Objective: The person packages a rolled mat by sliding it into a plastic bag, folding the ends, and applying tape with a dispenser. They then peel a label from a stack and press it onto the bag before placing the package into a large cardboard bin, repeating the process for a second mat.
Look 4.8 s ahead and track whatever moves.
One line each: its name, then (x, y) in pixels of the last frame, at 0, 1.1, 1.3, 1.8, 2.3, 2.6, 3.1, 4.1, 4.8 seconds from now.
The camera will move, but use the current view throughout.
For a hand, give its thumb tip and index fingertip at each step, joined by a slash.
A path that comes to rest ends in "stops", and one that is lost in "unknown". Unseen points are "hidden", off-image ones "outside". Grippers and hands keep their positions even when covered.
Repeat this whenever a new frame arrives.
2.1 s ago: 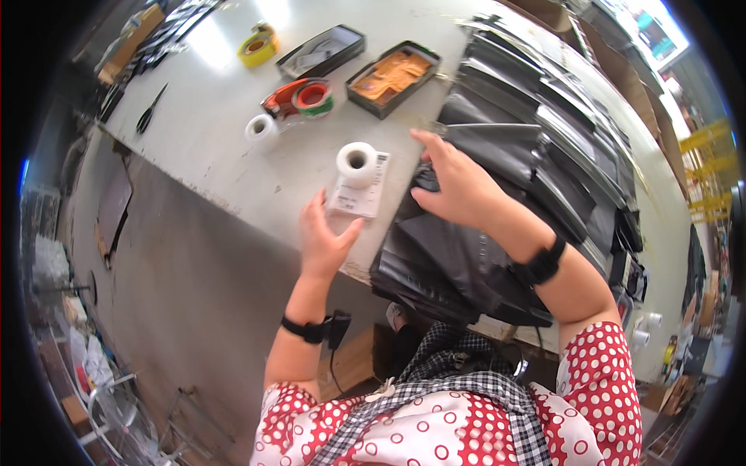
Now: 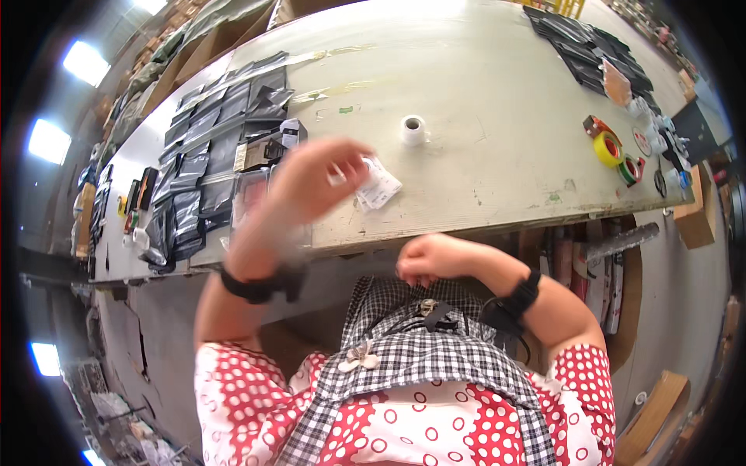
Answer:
white film roll: (343, 174) (367, 176) (366, 167) (366, 125) (366, 125) (366, 125) (366, 125) (366, 125) (391, 136)
white film roll: (413, 129) (413, 129) (413, 129) (413, 129) (413, 129) (413, 129) (413, 129) (433, 142) hidden
thicker white film roll: hidden (285, 232) (285, 232) (309, 185) (338, 138) (338, 138) (338, 138) (338, 138) (372, 152)
stack of shipping labels: (375, 186) (373, 185) (374, 189) (374, 189) (372, 198) (366, 240) (310, 206) (299, 187) (295, 200)
left hand: (363, 173)/(370, 156) (377, 210)/(340, 179) (343, 217)/(316, 184) (313, 204)/(300, 171) (364, 234)/(359, 239) (366, 256)/(374, 261) (315, 225)/(296, 221) (322, 214)/(309, 183) (382, 165)/(374, 136)
right hand: (400, 269)/(406, 279) (382, 190)/(373, 147) (370, 184)/(361, 157) (379, 172)/(370, 142) (376, 197)/(373, 165) (371, 238)/(363, 207) (319, 197)/(319, 179) (421, 144)/(415, 120) (382, 156)/(399, 136)

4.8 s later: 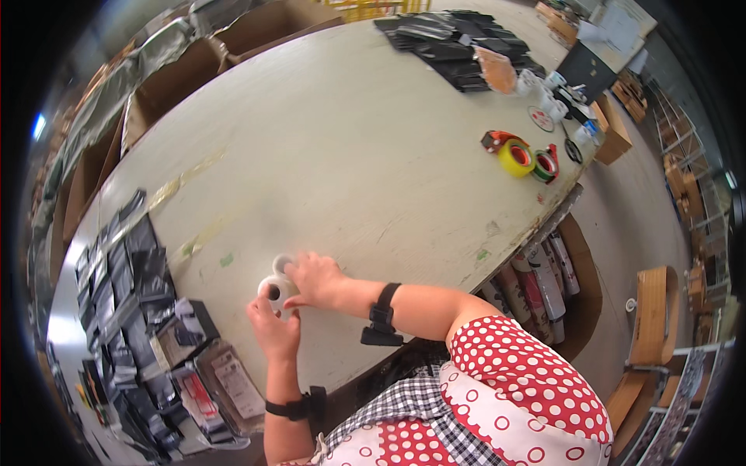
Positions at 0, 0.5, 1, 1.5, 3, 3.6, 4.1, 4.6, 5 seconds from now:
white film roll: (283, 267) (351, 186) (521, 114) (485, 98) hidden hidden hidden hidden hidden
thicker white film roll: (274, 291) (361, 207) (520, 115) stops
rolled gray suction mat: (557, 216) (557, 216) (554, 216) (552, 216) (387, 205) (379, 207) (380, 211) (390, 210) (419, 271)
long gray plastic bag: hidden hidden hidden hidden (137, 380) (146, 358) (130, 405) (198, 305) (310, 193)
left hand: (291, 311)/(268, 287) (393, 262)/(359, 234) (403, 276)/(395, 252) (384, 280)/(372, 258) (200, 428)/(193, 426) (160, 382)/(157, 376) (94, 409)/(90, 407) unknown
right hand: (287, 306)/(293, 270) (376, 206)/(372, 187) (519, 114)/(526, 107) (538, 236)/(550, 244) (411, 241)/(419, 206) (414, 244)/(431, 199) (414, 245)/(430, 201) (413, 246)/(424, 205) (486, 342)/(475, 285)

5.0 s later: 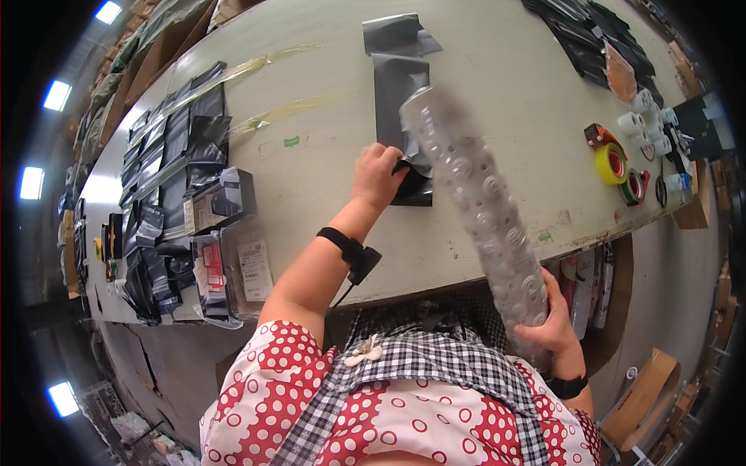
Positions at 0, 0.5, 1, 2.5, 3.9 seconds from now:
rolled gray suction mat: (487, 221) (451, 248) (461, 255) (388, 228) (388, 228)
long gray plastic bag: (400, 105) (417, 102) (433, 85) (376, 97) (376, 97)
plastic-lined tray of red and white cards: (213, 276) (213, 276) (213, 276) (213, 276) (507, 169)
left hand: (399, 163)/(395, 152) (388, 159)/(383, 159) (401, 162)/(390, 164) (288, 274)/(283, 266) (453, 230)/(444, 220)
right hand: (515, 327)/(531, 264) (495, 344)/(505, 286) (492, 355)/(511, 287) (459, 218)/(455, 212) (536, 179)/(522, 174)

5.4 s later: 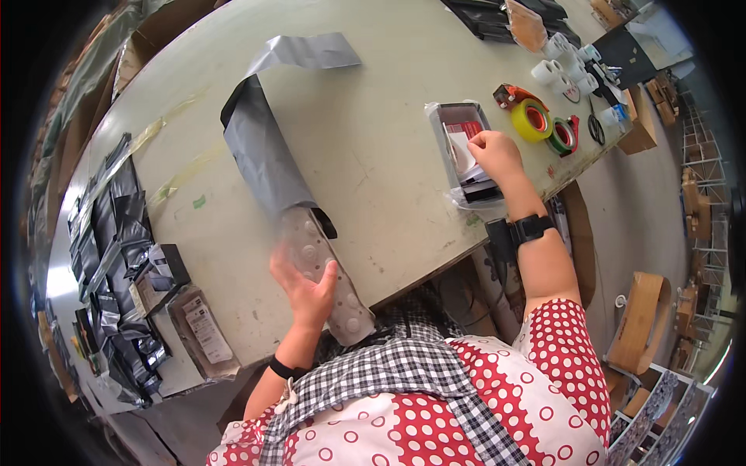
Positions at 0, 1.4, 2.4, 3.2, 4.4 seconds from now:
right hand: (467, 144)/(472, 146) (479, 160)/(458, 125) (473, 151)/(464, 133) (459, 106)/(458, 101) (456, 87)/(457, 83)

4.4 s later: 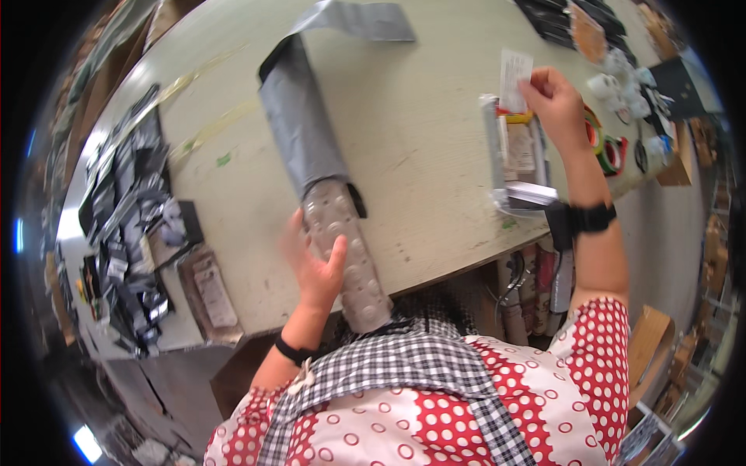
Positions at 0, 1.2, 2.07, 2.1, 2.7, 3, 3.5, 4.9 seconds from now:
rolled gray suction mat: (333, 225) (363, 231) (363, 231) (363, 231) (383, 305) hidden hidden hidden
long gray plastic bag: (291, 87) (309, 93) (316, 96) (318, 95) (341, 171) (330, 119) (325, 118) (361, 214)
small white paper slip: (515, 79) (346, 192) hidden hidden hidden hidden hidden hidden
left hand: (342, 240)/(298, 212) (319, 185)/(313, 184) (325, 213)/(320, 206) (326, 213)/(321, 207) (360, 308)/(360, 299) (346, 263)/(340, 256) (355, 208)/(350, 215) (378, 336)/(376, 327)
right hand: (518, 86)/(518, 82) (350, 179)/(346, 172) (382, 189)/(381, 176) (383, 188)/(382, 178) (415, 300)/(417, 292) (397, 253)/(399, 244) (354, 204)/(352, 202) (380, 337)/(379, 332)

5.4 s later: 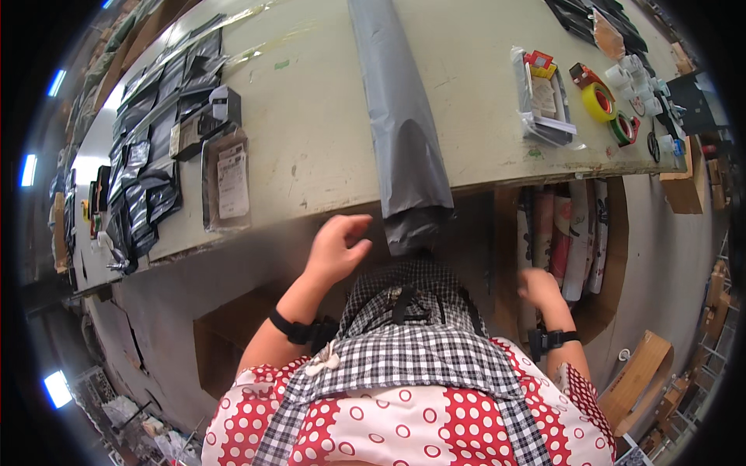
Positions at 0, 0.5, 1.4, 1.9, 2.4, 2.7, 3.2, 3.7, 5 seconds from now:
long gray plastic bag: (399, 116) (393, 92) (397, 133) (394, 130) (389, 134) (396, 138) (396, 118) (394, 124) (394, 124)
red dispenser with green tape: (625, 128) (625, 128) (625, 128) (625, 128) (625, 128) (625, 128) (625, 128) (622, 138) (431, 238)
left hand: (367, 240)/(366, 223) (373, 154)/(375, 154) (355, 181)/(362, 203) (354, 176)/(359, 201) (364, 182)/(360, 196) (366, 189)/(347, 180) (410, 188)/(376, 130) (444, 260)/(444, 235) (381, 219)/(389, 222)
right hand: (517, 290)/(518, 280) (434, 155)/(431, 147) (444, 183)/(449, 193) (433, 175)/(440, 192) (419, 178)/(427, 195) (427, 206)/(435, 216) (557, 235)/(567, 234) (618, 141)/(621, 151) (459, 249)/(462, 212)

